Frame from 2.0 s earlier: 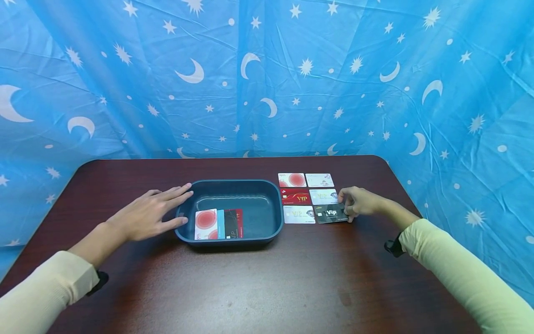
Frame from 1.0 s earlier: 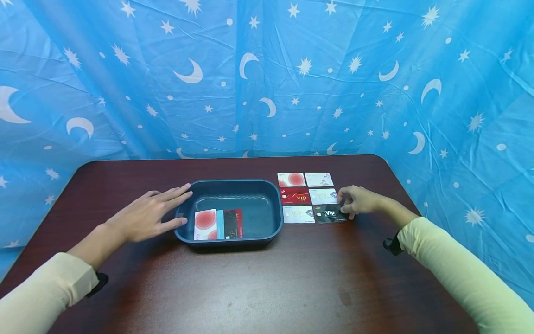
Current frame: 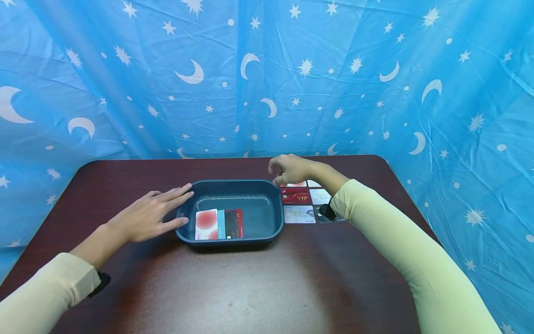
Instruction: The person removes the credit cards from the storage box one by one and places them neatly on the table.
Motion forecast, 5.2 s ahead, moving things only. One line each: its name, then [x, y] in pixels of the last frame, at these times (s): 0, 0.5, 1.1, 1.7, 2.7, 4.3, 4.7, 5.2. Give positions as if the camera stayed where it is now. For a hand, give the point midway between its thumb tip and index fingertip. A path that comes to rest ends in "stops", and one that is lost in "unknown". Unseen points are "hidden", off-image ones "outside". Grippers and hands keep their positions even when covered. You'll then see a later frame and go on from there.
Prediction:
white card with red circle: [207, 225] [207, 225] [207, 225] [207, 225] [207, 226] [212, 224] [214, 224] [235, 220]
right hand: [266, 180] [233, 189] [212, 196] [200, 206] [199, 213] [203, 210] [208, 212] [232, 208]

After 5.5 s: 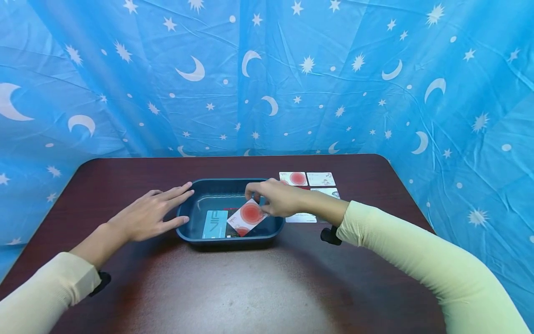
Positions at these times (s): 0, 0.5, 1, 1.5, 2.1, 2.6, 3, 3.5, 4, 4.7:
white card with red circle: [247, 217] [262, 209] [281, 206] [298, 210] [309, 219] [306, 229] [306, 231] [305, 234] [304, 235] [300, 236]
right hand: [246, 206] [264, 198] [282, 197] [299, 200] [311, 211] [307, 223] [307, 226] [306, 229] [308, 231] [295, 203]

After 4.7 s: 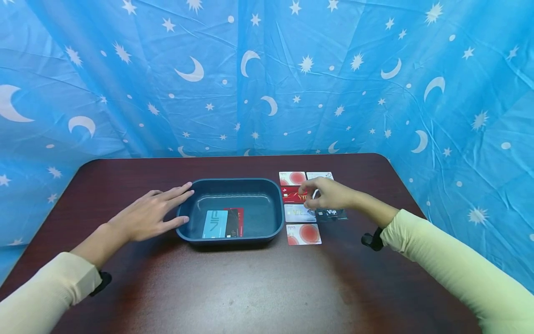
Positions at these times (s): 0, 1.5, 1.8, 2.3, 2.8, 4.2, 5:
teal VIP card: [215, 224] [215, 224] [215, 224] [215, 224] [215, 225] [231, 221] [256, 218]
right hand: [295, 202] [217, 200] [209, 204] [203, 210] [204, 211] [219, 210] [247, 205]

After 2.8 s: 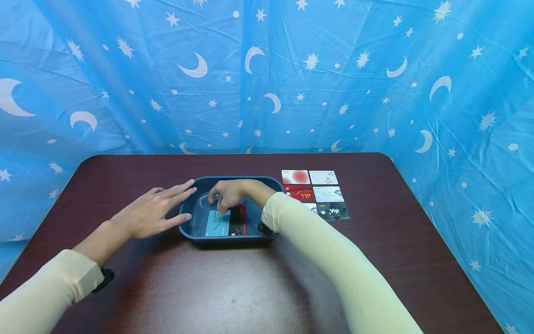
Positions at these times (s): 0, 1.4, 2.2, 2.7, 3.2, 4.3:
teal VIP card: [218, 224] [234, 220] [259, 217] [270, 208] [291, 200] [335, 221]
right hand: [206, 209] [222, 208] [250, 204] [264, 194] [287, 186] [336, 209]

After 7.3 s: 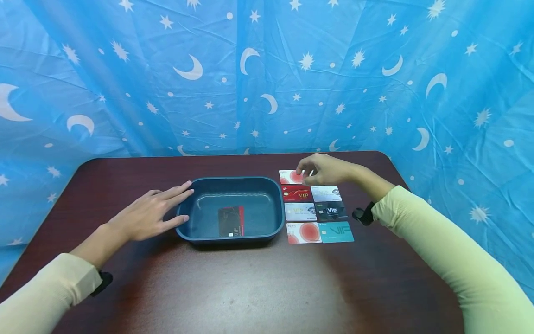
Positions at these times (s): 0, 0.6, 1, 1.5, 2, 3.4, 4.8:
right hand: [295, 180] [248, 175] [229, 181] [220, 186] [215, 192] [217, 208] [220, 209]

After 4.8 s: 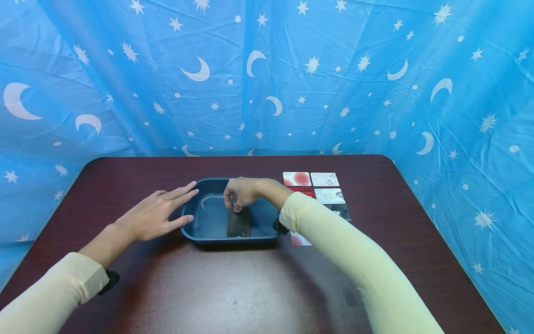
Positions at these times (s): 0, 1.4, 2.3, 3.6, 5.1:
dark black card with chip: [239, 222] [263, 219] [286, 217] [312, 257] [313, 260]
right hand: [225, 210] [253, 208] [289, 208] [313, 249] [316, 253]

